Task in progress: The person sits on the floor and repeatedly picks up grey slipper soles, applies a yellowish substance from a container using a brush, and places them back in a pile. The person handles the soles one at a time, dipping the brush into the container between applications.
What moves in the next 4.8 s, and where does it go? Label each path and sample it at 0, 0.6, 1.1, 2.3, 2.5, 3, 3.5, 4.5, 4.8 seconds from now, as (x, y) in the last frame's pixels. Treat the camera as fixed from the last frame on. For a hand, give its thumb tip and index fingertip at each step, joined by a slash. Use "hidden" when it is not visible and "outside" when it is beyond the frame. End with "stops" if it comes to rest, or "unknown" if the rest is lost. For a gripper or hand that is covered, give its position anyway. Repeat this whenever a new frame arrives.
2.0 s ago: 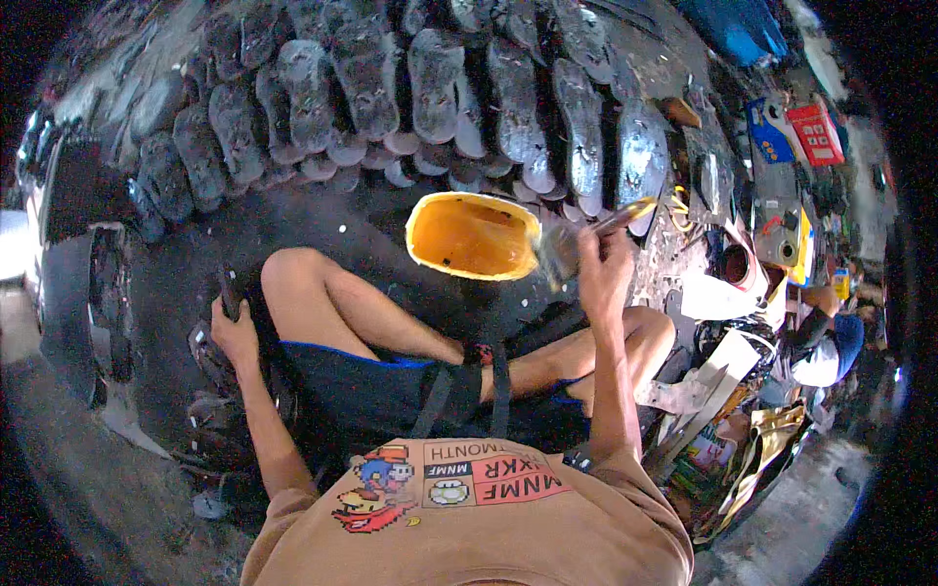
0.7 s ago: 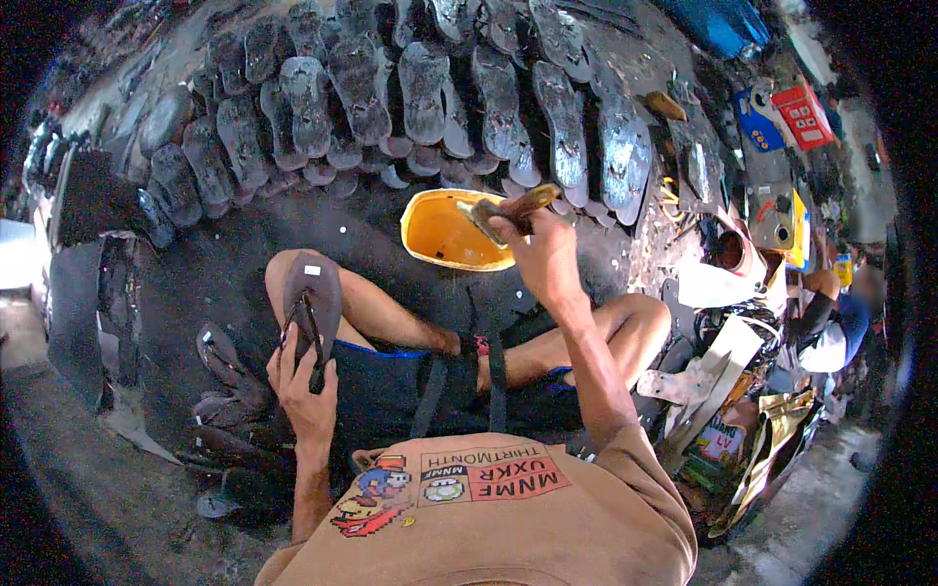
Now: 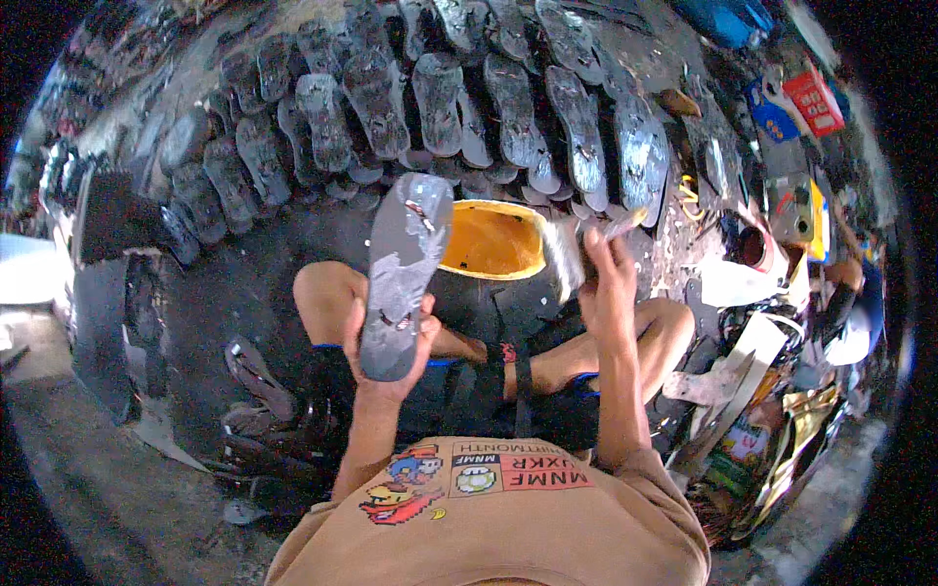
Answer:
wooden-handled glue brush: (589, 243) (610, 184) (462, 404) (599, 165) (667, 209) (637, 211) (563, 206) (579, 193) (562, 190)
grey slipper sole: (403, 275) (433, 289) (435, 251) (426, 242) outside (386, 15) stops
grey slipper sole: hidden hidden hidden hidden hidden hidden (248, 366) (390, 288) (409, 286)
left hand: (346, 308)/(391, 279) (367, 323)/(422, 309) (406, 293)/(423, 261) (357, 268)/(398, 245) (288, 11)/outside (342, 47)/(343, 43) (267, 377)/(257, 390) (347, 324)/(388, 295) (362, 331)/(404, 299)
right hand: (594, 232)/(581, 226) (543, 196)/(557, 186) (458, 389)/(468, 364) (583, 167)/(600, 174) (634, 195)/(640, 201) (626, 197)/(619, 204) (546, 213)/(568, 214) (555, 198)/(563, 186) (522, 206)/(529, 186)

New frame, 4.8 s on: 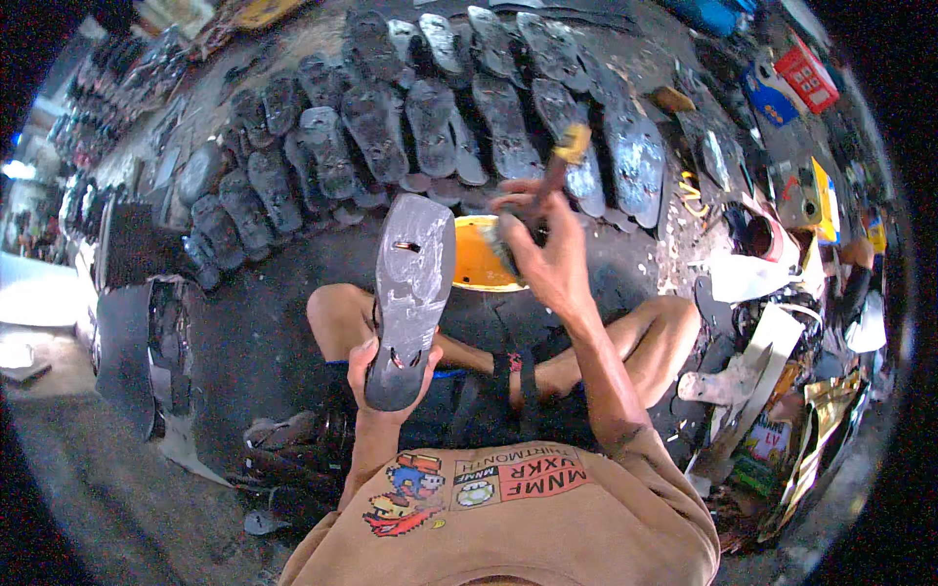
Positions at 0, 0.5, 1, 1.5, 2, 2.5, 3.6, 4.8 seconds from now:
wooden-handled glue brush: (542, 198) (533, 202) (560, 210) (441, 317) (597, 164) (448, 388) (639, 156) (654, 198)
grey slipper sole: (407, 300) (449, 287) (387, 283) (426, 280) (461, 280) (467, 220) (504, 263) hidden
left hand: (365, 343)/(404, 313) (390, 313)/(430, 298) (361, 318)/(389, 293) (379, 319)/(422, 309) (402, 307)/(437, 287) (420, 250)/(435, 226) (416, 294)/(462, 273) (206, 296)/(200, 293)
right hand: (504, 216)/(512, 197) (493, 227)/(490, 210) (567, 195)/(553, 198) (438, 318)/(439, 297) (531, 181)/(543, 172) (437, 383)/(446, 362) (585, 155)/(595, 153) (634, 192)/(641, 200)

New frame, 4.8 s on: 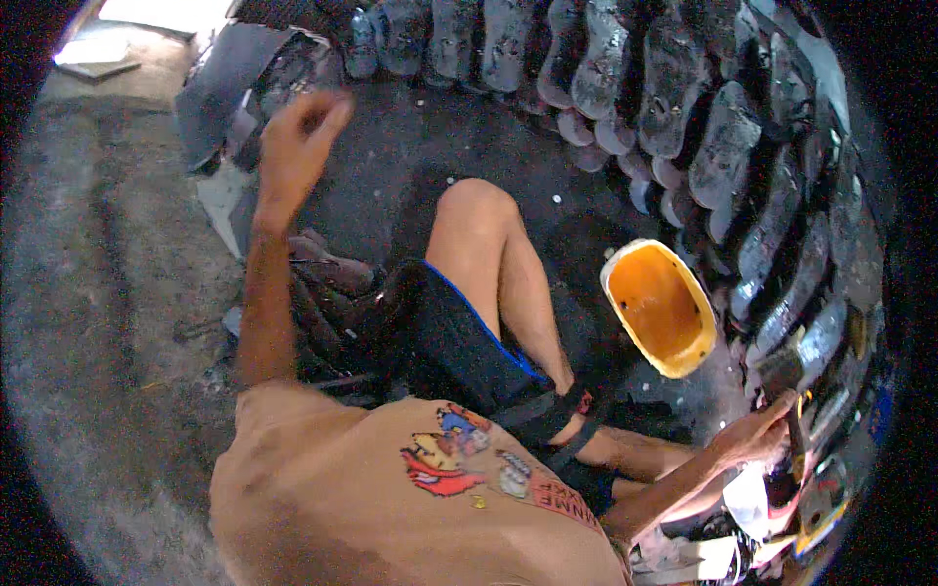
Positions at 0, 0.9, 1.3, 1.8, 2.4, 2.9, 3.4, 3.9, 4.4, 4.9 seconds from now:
wooden-handled glue brush: (791, 410) (665, 406) (757, 408) (622, 409) (685, 420) (691, 418) (540, 466) (775, 359) (771, 393) (772, 412)
grey slipper sole: hidden (479, 308) (540, 282) (593, 349) (642, 323) (662, 296) (683, 315) outside outside outside
left hand: (344, 109)/(338, 99) (413, 308)/(412, 291) (486, 309)/(499, 269) (508, 324)/(559, 330) (546, 293)/(587, 298) (613, 275)/(641, 257) (610, 275)/(642, 299) outside outside (311, 246)/(292, 251)
right hand: (789, 392)/(783, 393) (697, 399)/(701, 397) (766, 407)/(762, 389) (608, 382)/(638, 386) (629, 437)/(654, 418) (601, 423)/(621, 404) (572, 447)/(599, 435) (751, 331)/(757, 340) (762, 364)/(765, 369) (766, 390)/(768, 386)

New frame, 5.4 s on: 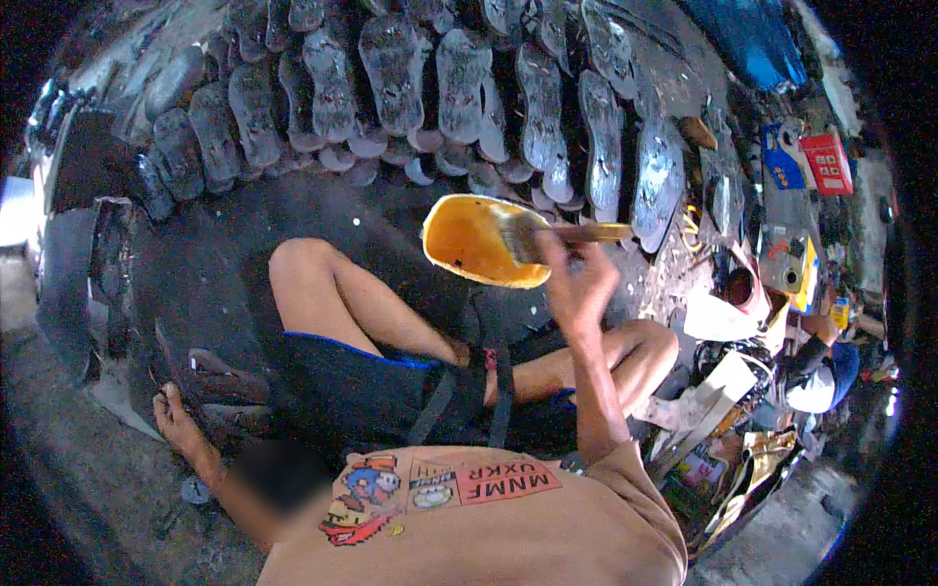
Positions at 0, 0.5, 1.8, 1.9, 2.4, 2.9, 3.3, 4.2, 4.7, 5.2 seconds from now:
wooden-handled glue brush: (561, 236) (615, 254) (570, 232) (486, 348) (487, 384) (547, 276) (631, 228) (656, 237) (575, 238) (627, 276)
grey slipper sole: (164, 369) (338, 302) (435, 244) (429, 222) (421, 199) (439, 239) (198, 16) hidden hidden (253, 6)
grey slipper sole: hidden hidden hidden hidden hidden hidden hidden hidden (187, 372) (254, 323)
left hand: (178, 384)/(175, 384) (322, 351)/(337, 323) (382, 279)/(420, 266) (388, 263)/(423, 252) (396, 254)/(428, 224) (397, 270)/(429, 253) (167, 37)/(187, 21) (165, 367)/(155, 376) (196, 395)/(174, 380) (249, 350)/(233, 331)
right hand: (557, 235)/(560, 229) (618, 244)/(605, 241) (496, 283)/(506, 261) (465, 342)/(478, 308) (484, 351)/(501, 333) (505, 292)/(519, 276) (590, 220)/(599, 224) (624, 223)/(630, 217) (578, 238)/(580, 233) (631, 267)/(622, 261)

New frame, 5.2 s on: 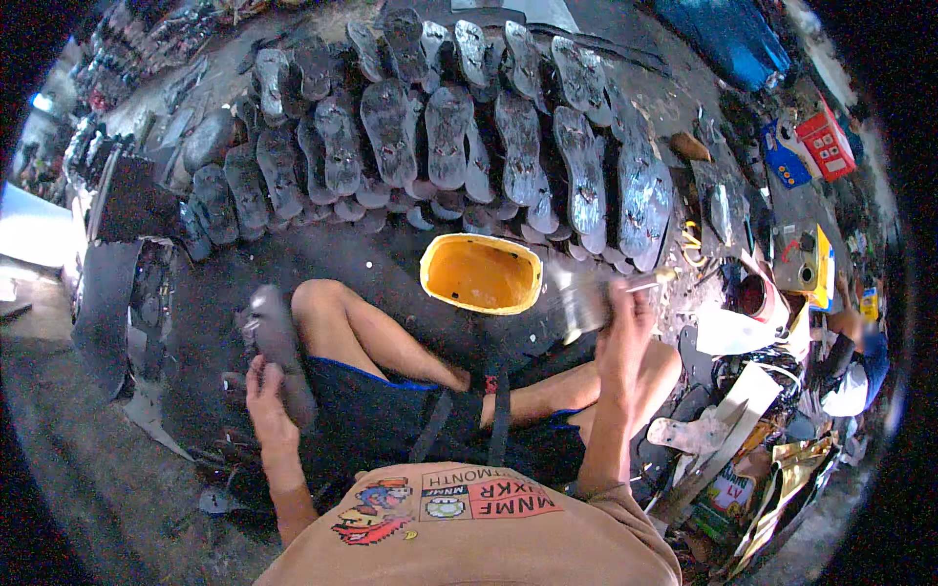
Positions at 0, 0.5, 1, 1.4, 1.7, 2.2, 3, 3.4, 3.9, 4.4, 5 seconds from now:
wooden-handled glue brush: (608, 296) (620, 288) (599, 260) (532, 270) (531, 274) (573, 280) (541, 224) (475, 353) (490, 331) (644, 222) (628, 251)
grey slipper sole: (278, 352) (268, 367) (325, 343) (403, 329) (462, 338) (422, 302) (477, 325) (470, 281) (487, 270) (484, 280) (422, 34)
left hand: (272, 373)/(260, 358) (274, 378)/(266, 361) (340, 377)/(325, 346) (330, 341)/(376, 324) (365, 356)/(402, 324) (358, 315)/(398, 302) (380, 345)/(415, 333) (383, 300)/(412, 270) (388, 284)/(424, 268) (393, 281)/(415, 255) (411, 57)/(412, 53)
right hand: (609, 286)/(603, 283) (639, 281)/(627, 280) (630, 266)/(606, 262) (488, 269)/(497, 255) (458, 288)/(466, 258) (567, 265)/(565, 256) (526, 243)/(544, 235) (451, 354)/(466, 339) (465, 333)/(478, 319) (602, 222)/(611, 223) (606, 241)/(612, 242)

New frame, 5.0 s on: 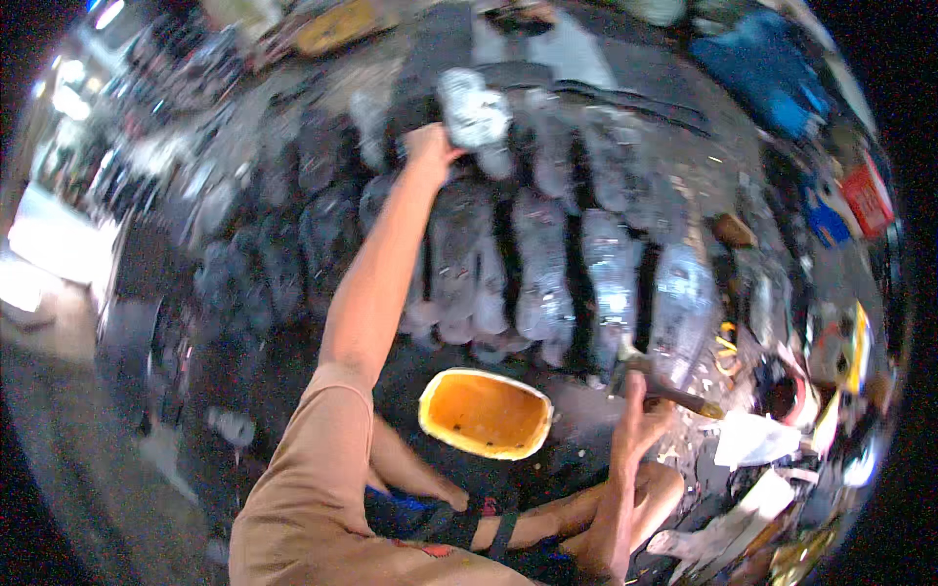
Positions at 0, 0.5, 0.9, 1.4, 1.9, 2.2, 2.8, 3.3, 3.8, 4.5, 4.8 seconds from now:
wooden-handled glue brush: (667, 388) (578, 405) (608, 422) (638, 432) (564, 453) (466, 500) (640, 434) (417, 571) (549, 479) (729, 414) (714, 406)
grey slipper sole: (466, 107) (476, 107) (483, 106) (492, 106) stops
grey slipper sole: (230, 426) (230, 426) (216, 380) (351, 449) (421, 465) (427, 460) (447, 457) (459, 426) (464, 417) (546, 113) (556, 114)
left hand: (456, 130)/(457, 124) (241, 421)/(224, 391) (225, 406)/(218, 387) (348, 489)/(341, 466) (369, 477)/(409, 460) (370, 476)/(417, 467) (403, 477)/(432, 451) (412, 429)/(439, 395) (406, 425)/(444, 404) (481, 121)/(500, 118) (507, 103)/(509, 106)
right hand: (645, 377)/(652, 374) (577, 407)/(590, 396) (600, 417)/(604, 412) (652, 428)/(633, 422) (500, 483)/(511, 460) (450, 491)/(470, 480) (562, 449)/(580, 433) (423, 547)/(432, 533) (503, 479)/(523, 464) (699, 387)/(707, 389) (681, 378)/(685, 381)

